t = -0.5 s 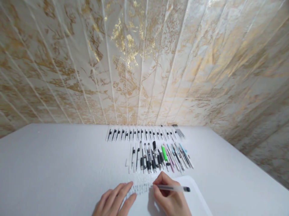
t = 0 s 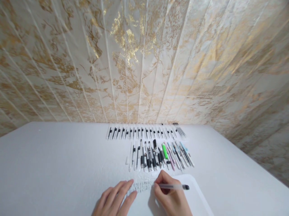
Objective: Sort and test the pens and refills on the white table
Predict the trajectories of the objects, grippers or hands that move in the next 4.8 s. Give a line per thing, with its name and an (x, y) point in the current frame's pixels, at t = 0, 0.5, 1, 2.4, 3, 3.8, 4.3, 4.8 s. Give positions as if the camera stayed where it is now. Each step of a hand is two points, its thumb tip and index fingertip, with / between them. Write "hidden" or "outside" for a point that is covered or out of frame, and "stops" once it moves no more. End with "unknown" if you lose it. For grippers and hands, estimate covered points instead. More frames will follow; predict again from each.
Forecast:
clear pen with black end: (172, 187) (179, 182) (188, 193) (187, 166) (187, 130) (194, 133) stops
clear pen barrel: (131, 156) (131, 156) (131, 156) (131, 156) hidden hidden hidden (143, 172)
black ink refill: (133, 156) (133, 156) (133, 156) (133, 156) (133, 156) (132, 151) (124, 157) (149, 173)
clear pen cap: (127, 160) (127, 160) (126, 163) (174, 174) hidden hidden hidden hidden
right hand: (153, 185)/(159, 191) (158, 175)/(161, 183) (166, 175)/(161, 175) (175, 149)/(171, 161) (184, 133)/(185, 131) (195, 132)/(192, 127) (190, 136)/(185, 128) (165, 150)/(162, 158)

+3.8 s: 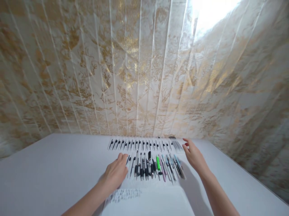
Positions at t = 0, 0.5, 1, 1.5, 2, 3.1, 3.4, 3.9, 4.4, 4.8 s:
clear pen barrel: hidden hidden (132, 173) (134, 161) (141, 171) (165, 156) (163, 158) (153, 159) (145, 165) (142, 164)
black ink refill: (128, 160) (121, 165) (138, 177) (145, 163) (163, 157) hidden hidden hidden hidden hidden
small black pen end plug: (130, 159) (130, 159) (130, 159) (130, 159) (130, 159) (130, 159) (129, 161) (127, 162) (136, 161) (135, 162)
left hand: (123, 167)/(127, 159) (113, 170)/(113, 173) (133, 182)/(131, 188) (133, 174)/(131, 183) (132, 180)/(131, 190) (124, 166)/(133, 159) (125, 164)/(129, 164) (125, 163)/(127, 163) (138, 162)/(134, 163) (137, 164)/(134, 165)
right hand: (184, 144)/(183, 140) (175, 146)/(173, 140) (148, 154)/(148, 163) (155, 150)/(152, 151) (177, 145)/(171, 153) (166, 146)/(162, 151) (162, 148)/(158, 151) (152, 157)/(152, 162) (148, 169)/(146, 169) (149, 167)/(145, 168)

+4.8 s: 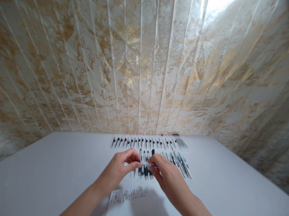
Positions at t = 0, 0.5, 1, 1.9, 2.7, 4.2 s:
clear pen barrel: (147, 164) (146, 162) (146, 162) (145, 163) (146, 165) (150, 179)
left hand: (142, 164)/(139, 165) (142, 162)/(142, 160) (140, 163)/(142, 164) (141, 160)/(143, 161) (142, 159)/(146, 159) (142, 155)/(148, 155)
right hand: (154, 167)/(150, 168) (154, 166)/(150, 167) (152, 164)/(149, 167) (150, 166)/(146, 167) (149, 164)/(145, 179) (146, 165)/(142, 177)

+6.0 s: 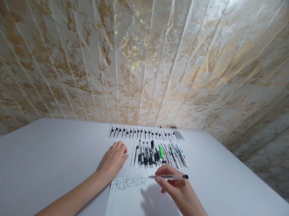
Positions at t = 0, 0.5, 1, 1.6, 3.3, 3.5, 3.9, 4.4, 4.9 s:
clear pen barrel: (169, 177) (163, 180) (163, 181) (162, 180) (185, 132) (185, 135) (188, 134) stops
small black pen end plug: (186, 176) (179, 181) (178, 184) (177, 181) (180, 126) hidden hidden hidden hidden
clear pen cap: (126, 155) (133, 158) (138, 168) (139, 169) hidden hidden hidden hidden hidden
left hand: (126, 156)/(126, 156) (134, 158)/(131, 167) (140, 168)/(140, 177) (142, 169)/(141, 178) unknown
right hand: (156, 177)/(155, 179) (148, 179)/(151, 187) (148, 180)/(151, 188) (147, 180)/(150, 188) (184, 135)/(186, 136) (182, 136)/(184, 136) (189, 132)/(189, 129) (199, 126)/(197, 121) (190, 128)/(187, 122)

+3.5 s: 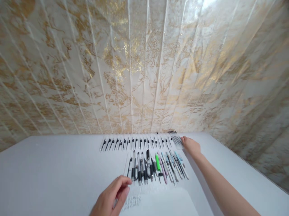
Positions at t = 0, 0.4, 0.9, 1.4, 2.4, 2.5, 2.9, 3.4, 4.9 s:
clear pen barrel: (126, 165) (125, 164) (124, 164) (124, 163) (145, 167) (146, 170) (136, 173) (126, 179) (140, 170)
black ink refill: (129, 169) (129, 169) hidden hidden (165, 148) (164, 148) hidden hidden hidden
small black pen end plug: (131, 159) (131, 159) (127, 160) hidden hidden hidden hidden hidden (153, 156)
left hand: (128, 185)/(130, 183) (123, 168)/(127, 159) (122, 167)/(130, 160) (113, 170)/(118, 170) (145, 182)/(137, 192) (146, 185)/(138, 195) (140, 172)/(136, 189) (132, 165)/(132, 171) (138, 179)/(138, 188)
right hand: (180, 141)/(182, 140) (186, 136)/(186, 132) (194, 130)/(192, 124) (183, 134)/(181, 127) (175, 133)/(173, 143) (176, 134)/(174, 144) (154, 148)/(151, 148) (131, 179)/(132, 181) (152, 158)/(152, 157)

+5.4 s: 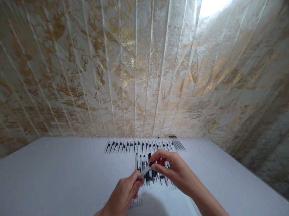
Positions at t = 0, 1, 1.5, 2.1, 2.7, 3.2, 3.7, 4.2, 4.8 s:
clear pen barrel: (144, 172) (145, 172) (145, 170) (146, 172) (146, 170) (143, 164) (167, 184) (161, 196) (161, 196)
small black pen end plug: (151, 164) hidden hidden hidden hidden (151, 153) (186, 184) (174, 197) (174, 196)
left hand: (142, 178)/(141, 188) (143, 177)/(140, 185) (143, 177)/(140, 185) (142, 177)/(139, 185) (142, 176)/(140, 185) (143, 170)/(142, 177) (121, 191)/(132, 184) (120, 211)/(128, 212) (121, 214)/(128, 206)
right hand: (152, 166)/(151, 166) (150, 161)/(159, 176) (150, 161)/(158, 172) (151, 160)/(161, 173) (150, 161)/(162, 172) (143, 158)/(154, 171) (157, 180)/(155, 182) (143, 193)/(147, 202) (144, 195)/(147, 203)

